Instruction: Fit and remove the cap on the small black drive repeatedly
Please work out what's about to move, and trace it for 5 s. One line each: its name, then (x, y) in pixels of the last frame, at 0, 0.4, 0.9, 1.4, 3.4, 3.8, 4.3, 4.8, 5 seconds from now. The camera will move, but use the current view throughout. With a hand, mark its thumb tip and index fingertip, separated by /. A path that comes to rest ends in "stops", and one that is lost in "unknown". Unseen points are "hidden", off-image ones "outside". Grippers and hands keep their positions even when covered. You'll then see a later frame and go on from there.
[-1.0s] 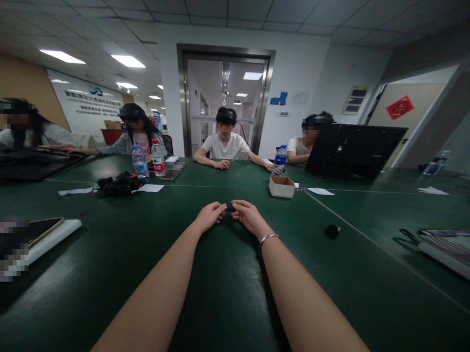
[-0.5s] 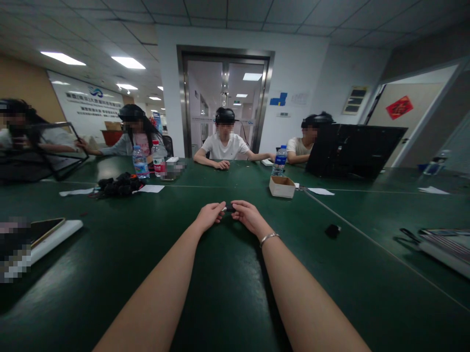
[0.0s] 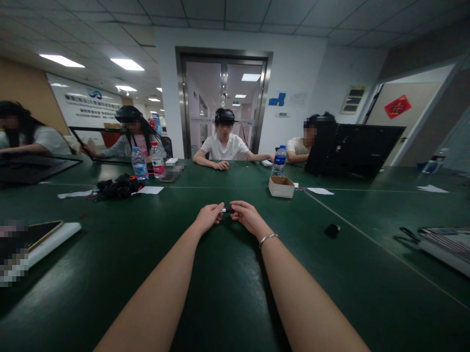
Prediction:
small black drive with metal plug: (222, 210) (223, 209) (222, 209) (222, 210) hidden hidden (77, 244) stops
black drive cap: (228, 209) (229, 209) (229, 208) (228, 209) hidden hidden (65, 242) stops
black drive cap: (332, 231) (332, 231) (332, 231) (332, 231) (293, 221) (221, 219) (224, 218) (229, 217) (230, 216)
left hand: (224, 202)/(223, 213) (225, 203)/(223, 212) (224, 202)/(223, 215) (225, 203)/(223, 214) (97, 228)/(95, 236) (89, 230)/(95, 232) (126, 223)/(132, 211) (225, 215)/(230, 209) (221, 213)/(226, 210)
right hand: (232, 207)/(231, 203) (231, 206)/(232, 203) (231, 206)/(231, 203) (231, 206)/(232, 204) (286, 222)/(288, 218) (218, 222)/(219, 216) (217, 224)/(224, 214) (223, 222)/(227, 217) (222, 222)/(228, 216)

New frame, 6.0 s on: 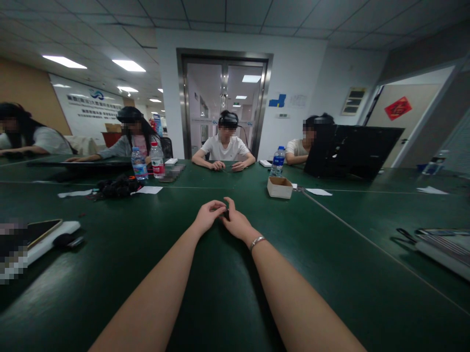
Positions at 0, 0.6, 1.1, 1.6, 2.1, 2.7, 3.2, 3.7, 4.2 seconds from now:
left hand: (226, 209)/(225, 207) (225, 207)/(223, 208) (224, 206)/(222, 210) (223, 205)/(220, 211) (224, 206)/(223, 207) (225, 205)/(222, 211) (224, 204)/(221, 213) (223, 203)/(220, 219) (222, 202)/(220, 219)
right hand: (221, 218)/(224, 199) (228, 206)/(226, 205) (227, 212)/(228, 204) stops

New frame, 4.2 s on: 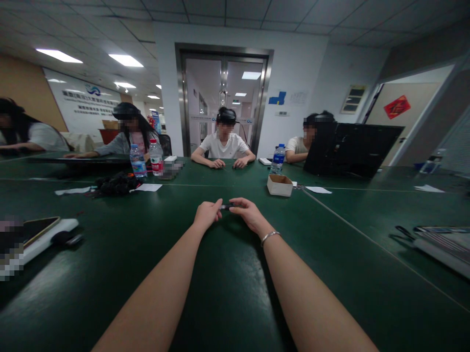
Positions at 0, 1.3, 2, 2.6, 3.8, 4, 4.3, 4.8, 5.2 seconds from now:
left hand: (222, 199)/(220, 216) (223, 200)/(219, 216) (228, 209)/(224, 205) (224, 201)/(223, 208) (226, 209)/(223, 204) (225, 203)/(223, 210) stops

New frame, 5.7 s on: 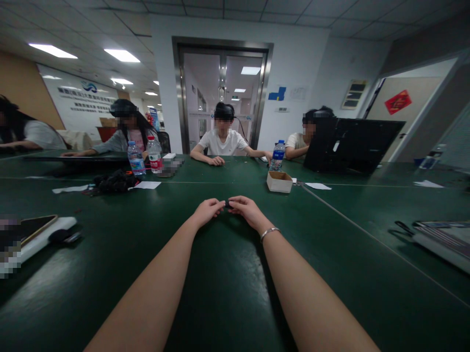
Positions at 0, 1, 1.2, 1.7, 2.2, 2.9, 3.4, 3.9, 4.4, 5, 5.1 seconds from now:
small black drive with metal plug: (73, 238) (73, 238) (73, 238) (73, 238) hidden hidden hidden hidden hidden (227, 201) (227, 201)
black drive cap: (60, 236) (60, 236) (60, 236) (60, 236) hidden hidden hidden hidden (203, 206) (212, 208) (213, 207)
black drive cap: (228, 204) (227, 205) (227, 207) hidden hidden hidden (326, 219) stops
small black drive with metal plug: (222, 204) (222, 205) (222, 207) (229, 209) hidden hidden (341, 220) (335, 222) stops
left hand: (225, 200)/(223, 209) (224, 199)/(223, 208) (223, 199)/(223, 209) (217, 209)/(213, 209) (98, 226)/(91, 226) (154, 215)/(158, 214) (212, 212)/(215, 213) (211, 203)/(212, 201) (207, 197)/(206, 194) (214, 213)/(220, 203) (212, 213)/(218, 205)
right hand: (229, 204)/(229, 200) (228, 203)/(229, 200) (224, 207)/(227, 203) (230, 210)/(230, 212) (332, 210)/(327, 215) (327, 209)/(328, 212) (339, 223)/(336, 219) unknown

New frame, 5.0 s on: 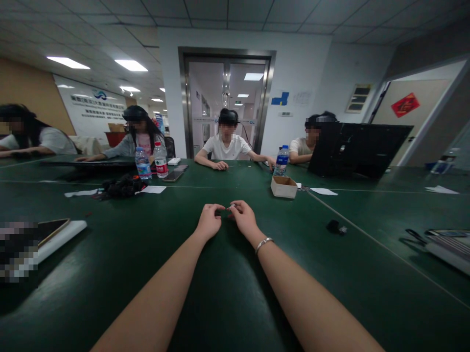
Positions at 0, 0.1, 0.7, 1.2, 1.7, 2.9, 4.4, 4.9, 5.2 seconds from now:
small black drive with metal plug: (232, 206) (231, 207) (233, 207) hidden hidden (220, 213) stops
black drive cap: (217, 213) (218, 213) (215, 212) (222, 209) (228, 212) stops
left hand: (219, 218)/(225, 208) (217, 218)/(223, 210) (218, 216)/(221, 209) (220, 212)/(226, 199) (223, 210)/(227, 202) (220, 204)/(218, 219) (224, 207)/(220, 217) (221, 204)/(218, 221) (224, 208)/(220, 214)
right hand: (230, 207)/(230, 204) (230, 206)/(231, 205) (229, 206)/(231, 205) (225, 210)/(220, 205) (221, 219)/(223, 208) (229, 215)/(228, 206) (228, 211)/(230, 209) (229, 217)/(230, 207) (230, 211)/(232, 207)

